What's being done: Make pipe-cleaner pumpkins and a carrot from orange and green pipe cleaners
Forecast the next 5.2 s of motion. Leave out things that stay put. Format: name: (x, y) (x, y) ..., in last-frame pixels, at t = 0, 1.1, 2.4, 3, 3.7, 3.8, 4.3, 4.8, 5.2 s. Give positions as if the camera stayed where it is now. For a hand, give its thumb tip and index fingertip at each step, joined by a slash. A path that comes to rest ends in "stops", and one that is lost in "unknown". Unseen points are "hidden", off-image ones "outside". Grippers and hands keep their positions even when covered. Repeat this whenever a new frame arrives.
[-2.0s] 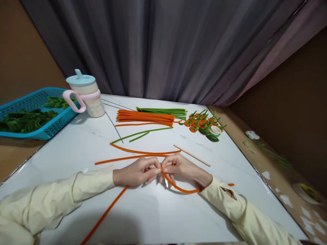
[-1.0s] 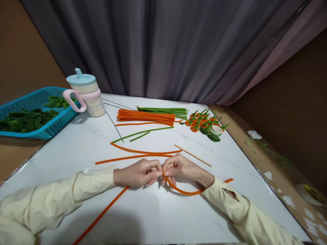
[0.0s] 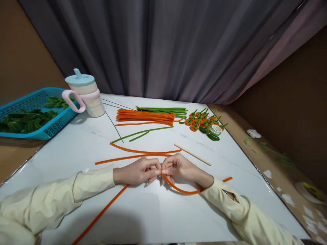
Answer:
orange pipe cleaner: (113, 200) (117, 199) (120, 200) (123, 198) (124, 198) stops
orange pipe cleaner: (193, 193) (194, 193) (195, 186) (195, 186) (230, 188) (230, 189) (230, 190) stops
left hand: (163, 171)/(158, 176) (163, 172)/(159, 176) (163, 168)/(159, 173) (163, 165)/(158, 170) (162, 163)/(156, 176) (162, 162)/(154, 178) (161, 161)/(154, 177) (156, 162)/(161, 161) (153, 166)/(162, 157)
right hand: (160, 173)/(164, 175) (160, 173)/(163, 174) (163, 171)/(164, 178) (161, 165)/(164, 175) (163, 165)/(164, 174) (163, 165)/(165, 174) (163, 164)/(167, 174) (160, 161)/(163, 170) (160, 161)/(161, 168)

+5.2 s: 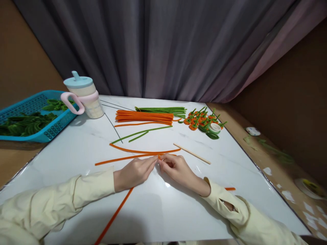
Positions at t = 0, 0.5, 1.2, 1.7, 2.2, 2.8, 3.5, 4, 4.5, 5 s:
orange pipe cleaner: (228, 189) (231, 193) (231, 193) (232, 194) (192, 175) (159, 160) (198, 166) (196, 165) (193, 160) (198, 166)
left hand: (152, 165)/(161, 156) (153, 164)/(160, 158) (150, 164)/(160, 155) (146, 164)/(158, 156) (146, 165)/(161, 156) (151, 165)/(159, 160) (154, 164)/(160, 162) (154, 165)/(161, 162) (156, 166)/(161, 165) (157, 168)/(160, 168)
right hand: (159, 161)/(161, 168) (162, 162)/(158, 160) (162, 161)/(157, 158) (163, 164)/(157, 165) (163, 162)/(159, 164) (163, 164)/(158, 161) (163, 165)/(159, 163) (165, 165)/(162, 167) (164, 164)/(161, 165) (170, 168)/(163, 170)

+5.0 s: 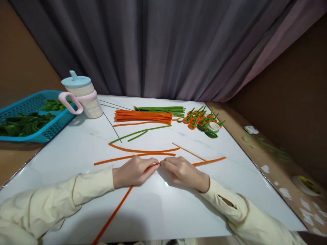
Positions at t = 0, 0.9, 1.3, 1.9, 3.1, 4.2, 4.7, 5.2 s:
orange pipe cleaner: (124, 199) (120, 195) (97, 193) (103, 165) (117, 165) (113, 171) stops
orange pipe cleaner: (196, 165) (193, 160) (192, 159) (192, 161) (197, 168) (220, 179) (228, 187) (227, 184)
left hand: (156, 167)/(158, 166) (159, 163)/(156, 170) (159, 168)/(158, 173) (157, 166)/(154, 171) (155, 166)/(151, 173) (159, 172)/(153, 178) (159, 172)/(155, 180) (158, 173)/(154, 181)
right hand: (169, 166)/(161, 169) (166, 164)/(161, 167) (169, 170)/(162, 173) (167, 169)/(160, 171) (164, 168)/(160, 167) (158, 168)/(160, 177) (157, 168)/(163, 175) (157, 177)/(158, 181)

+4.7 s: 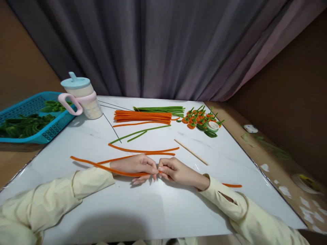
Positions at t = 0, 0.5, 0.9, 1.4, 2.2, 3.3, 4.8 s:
orange pipe cleaner: (226, 185) (226, 183) (224, 184) (223, 184) (188, 180) (188, 180) (192, 179)
left hand: (158, 172)/(154, 180) (158, 173)/(153, 180) (159, 172)/(151, 180) (160, 174)/(152, 180) (160, 172)/(153, 178) (160, 174)/(153, 180) (160, 162)/(154, 171)
right hand: (156, 168)/(163, 175) (157, 176)/(157, 180) (156, 175)/(164, 181) (154, 179)/(159, 185) (158, 166)/(162, 181) (159, 170)/(161, 180) (164, 172)/(161, 170)

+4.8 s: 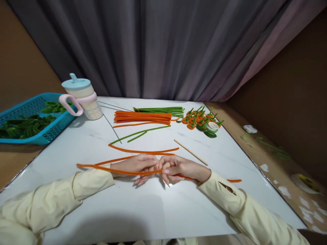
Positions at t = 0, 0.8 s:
orange pipe cleaner: (117, 171) (119, 160)
left hand: (160, 162)/(154, 171) (160, 162)/(156, 179)
right hand: (164, 172)/(161, 170) (164, 165)/(162, 162)

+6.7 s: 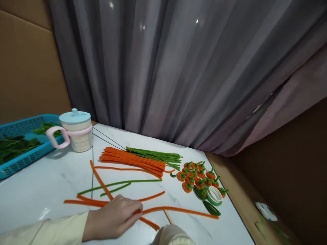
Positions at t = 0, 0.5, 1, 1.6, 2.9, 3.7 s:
orange pipe cleaner: (108, 194) (105, 194) (103, 194) (113, 187) (123, 190) (157, 218)
orange pipe cleaner: (180, 210) (175, 211) (169, 212) (185, 194) (197, 211) (189, 217)
thin wooden stick: (169, 218) (169, 218) (179, 242) (168, 229) (170, 227) (169, 233)
left hand: (139, 214)/(138, 218) (135, 217)/(136, 218) (133, 216)/(133, 218) (153, 186)/(156, 186) (157, 203)/(156, 204) (158, 213)/(150, 228)

